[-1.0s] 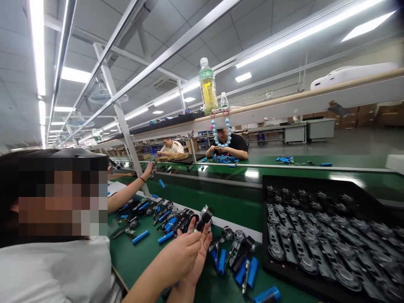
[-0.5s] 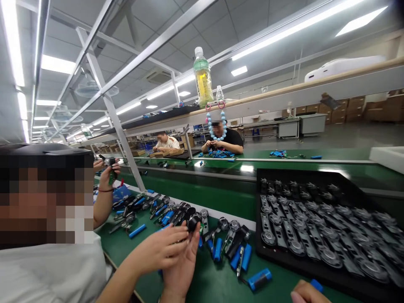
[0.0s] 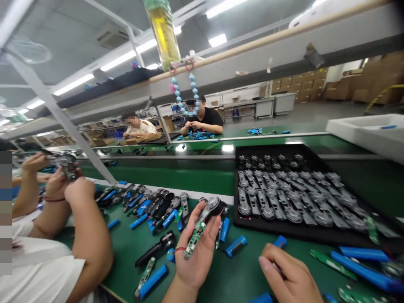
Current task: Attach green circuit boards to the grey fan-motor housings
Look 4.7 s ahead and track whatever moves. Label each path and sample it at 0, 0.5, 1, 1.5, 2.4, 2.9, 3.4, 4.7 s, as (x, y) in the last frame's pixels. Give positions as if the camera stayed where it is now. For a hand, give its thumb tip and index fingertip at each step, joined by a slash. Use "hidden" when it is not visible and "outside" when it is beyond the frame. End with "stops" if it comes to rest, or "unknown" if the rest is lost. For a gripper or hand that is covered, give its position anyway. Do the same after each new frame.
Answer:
grey and black fan-motor housing: (211, 210) (258, 209) (252, 213) (264, 219) (250, 210) (254, 212) (254, 213) (275, 223)
green circuit board with blue battery: (195, 239) (253, 238) (261, 240) (268, 242) (258, 234) (263, 241) (262, 240) (286, 242)
white USB cable: hidden hidden hidden hidden (280, 282) hidden hidden (289, 288)
left hand: (192, 220)/(202, 203) (247, 215)/(250, 199) (253, 222)/(248, 204) (267, 232)/(267, 224) (253, 218)/(257, 219) (254, 224)/(258, 221) (256, 222)/(261, 223) (274, 255)/(267, 220)

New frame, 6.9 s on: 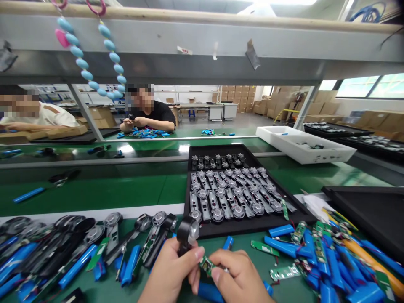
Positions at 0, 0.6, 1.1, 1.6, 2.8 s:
grey and black fan-motor housing: (187, 235) (187, 231) (201, 258) (188, 258) (192, 248)
green circuit board with blue battery: (207, 266) (217, 235) (218, 236) (218, 243) (211, 284)
left hand: (208, 246)/(200, 258) (201, 239)/(196, 252) (218, 257)/(215, 257) (206, 259)/(196, 270) (213, 256)/(204, 269)
right hand: (212, 273)/(205, 281) (214, 236)/(215, 250) (219, 240)/(207, 242) (225, 250)/(215, 247) (209, 268)/(199, 258)

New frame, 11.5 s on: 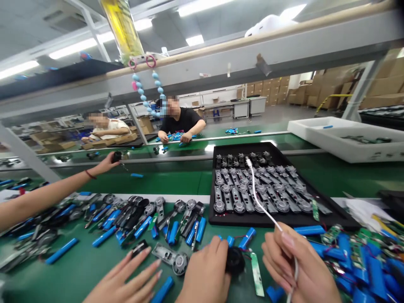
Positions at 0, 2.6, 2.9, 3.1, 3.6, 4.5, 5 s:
white USB cable: (274, 221) (302, 231) stops
grey and black fan-motor housing: hidden (225, 239) (218, 229) (236, 216) (243, 225) (235, 214) (231, 208)
green circuit board with blue battery: hidden (249, 244) (252, 261) (258, 238) (266, 233) (256, 242) (243, 233)
right hand: (280, 229)/(288, 262) (255, 248)/(237, 260) (234, 272)/(244, 268) (243, 246)/(247, 243) (256, 239)/(258, 245) (248, 240)/(244, 241) (248, 232)/(244, 242)

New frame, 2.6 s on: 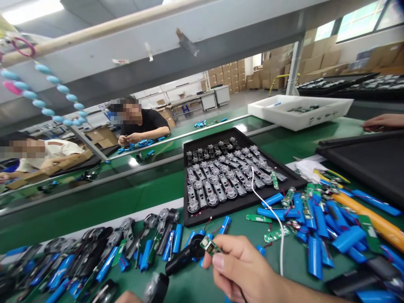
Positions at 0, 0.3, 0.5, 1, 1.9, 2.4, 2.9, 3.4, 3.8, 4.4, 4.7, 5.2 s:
grey and black fan-motor housing: (185, 255) (182, 242) (204, 217) (210, 226) (201, 216) (198, 211) (204, 214) (204, 215) (208, 219) (213, 223) (204, 214) (204, 218)
green circuit board with blue battery: (212, 248) (221, 261) (230, 230) (231, 225) (225, 238) (212, 232) (217, 232) (216, 234) (218, 237) (220, 240) (217, 234) (222, 233)
right hand: (213, 254)/(205, 269) (201, 287)/(216, 272) (218, 244)/(220, 240) (219, 239)/(227, 241) (217, 239)/(214, 241) (215, 230)/(216, 241) (221, 231)/(221, 242) (222, 231)/(222, 242) (217, 230)/(221, 243) (217, 237)/(224, 248) (217, 232)/(222, 246) (220, 234)/(223, 247)

